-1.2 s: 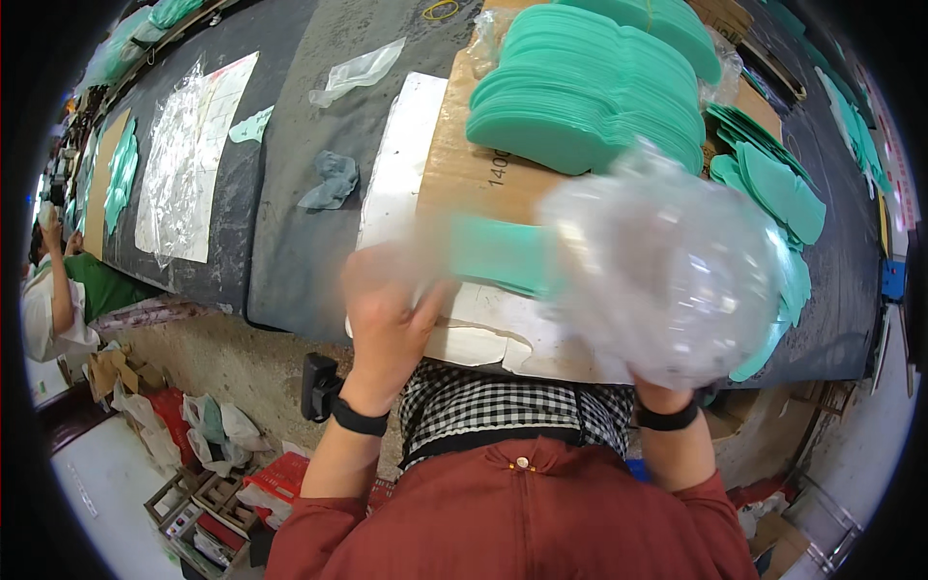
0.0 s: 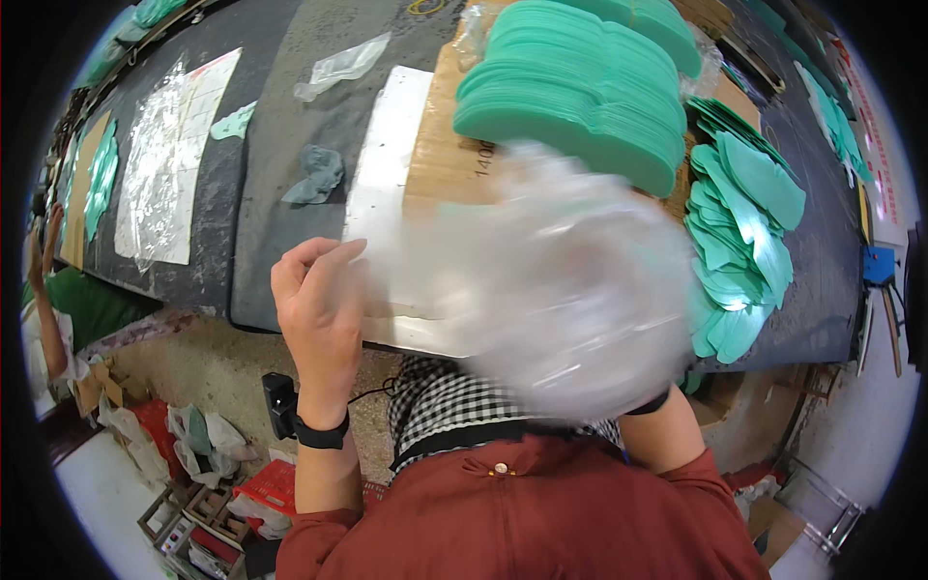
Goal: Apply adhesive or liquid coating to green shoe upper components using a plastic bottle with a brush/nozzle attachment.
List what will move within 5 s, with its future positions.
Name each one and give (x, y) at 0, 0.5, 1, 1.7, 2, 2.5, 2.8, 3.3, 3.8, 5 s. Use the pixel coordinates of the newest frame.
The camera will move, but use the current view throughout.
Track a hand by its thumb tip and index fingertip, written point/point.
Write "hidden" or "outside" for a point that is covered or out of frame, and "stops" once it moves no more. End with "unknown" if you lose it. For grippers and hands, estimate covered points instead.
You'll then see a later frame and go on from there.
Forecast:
plastic-wrapped bottle with applicator tip: (558, 283) (524, 168) (649, 219) (725, 307) (775, 307) (787, 314) (751, 320) (741, 294) hidden (759, 310)
green shoe upper piece: (489, 247) (489, 247) (489, 247) (489, 247) (508, 247) (504, 273) (516, 252) (541, 272) (484, 226) (558, 264)
left hand: (355, 281)/(357, 250) (439, 290)/(442, 264) (451, 261)/(450, 210) (460, 250)/(448, 219) (478, 261)/(471, 218) (462, 248)/(478, 234) (436, 244)/(457, 231) (458, 281)/(485, 263) (447, 290)/(464, 260) (514, 304)/(530, 242)
right hand: (516, 276)/(523, 215) (533, 226)/(553, 165) (624, 269)/(645, 236) (666, 308)/(712, 277) (747, 303)/(773, 279) (797, 324)/(795, 290) (723, 342)/(745, 286) (707, 312)/(727, 266) unknown

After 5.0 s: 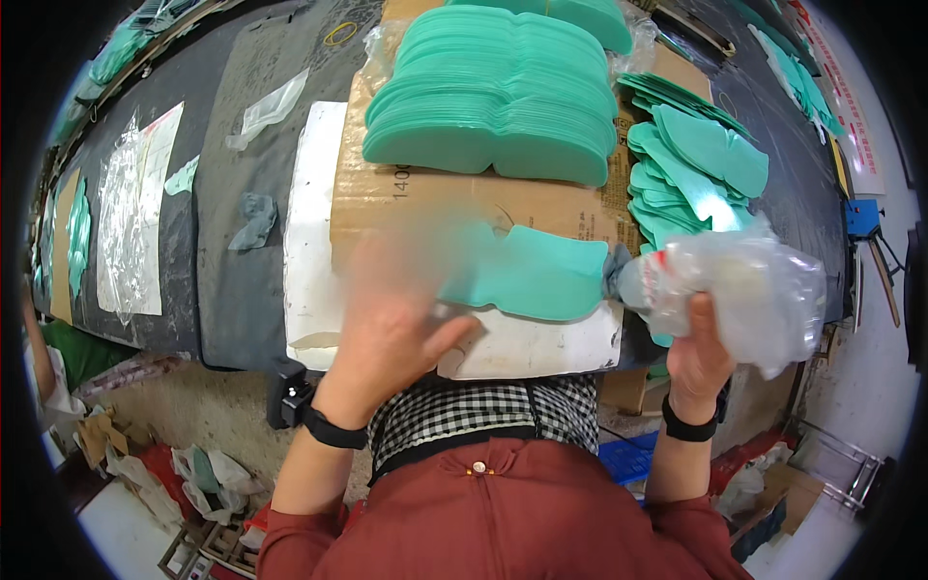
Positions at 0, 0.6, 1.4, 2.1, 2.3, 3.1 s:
plastic-wrapped bottle with applicator tip: (721, 290) (677, 301) (303, 315) (674, 304) (704, 292) (719, 277)
left hand: (452, 317)/(455, 255) (486, 298)/(485, 225) (245, 300)/(212, 252) (360, 189)/(322, 139) (380, 162)/(351, 122) (396, 153)/(374, 109)
right hand: (677, 299)/(725, 261) (619, 297)/(661, 236) (331, 332)/(313, 249) (616, 309)/(643, 254) (636, 306)/(671, 260) (709, 284)/(723, 250)

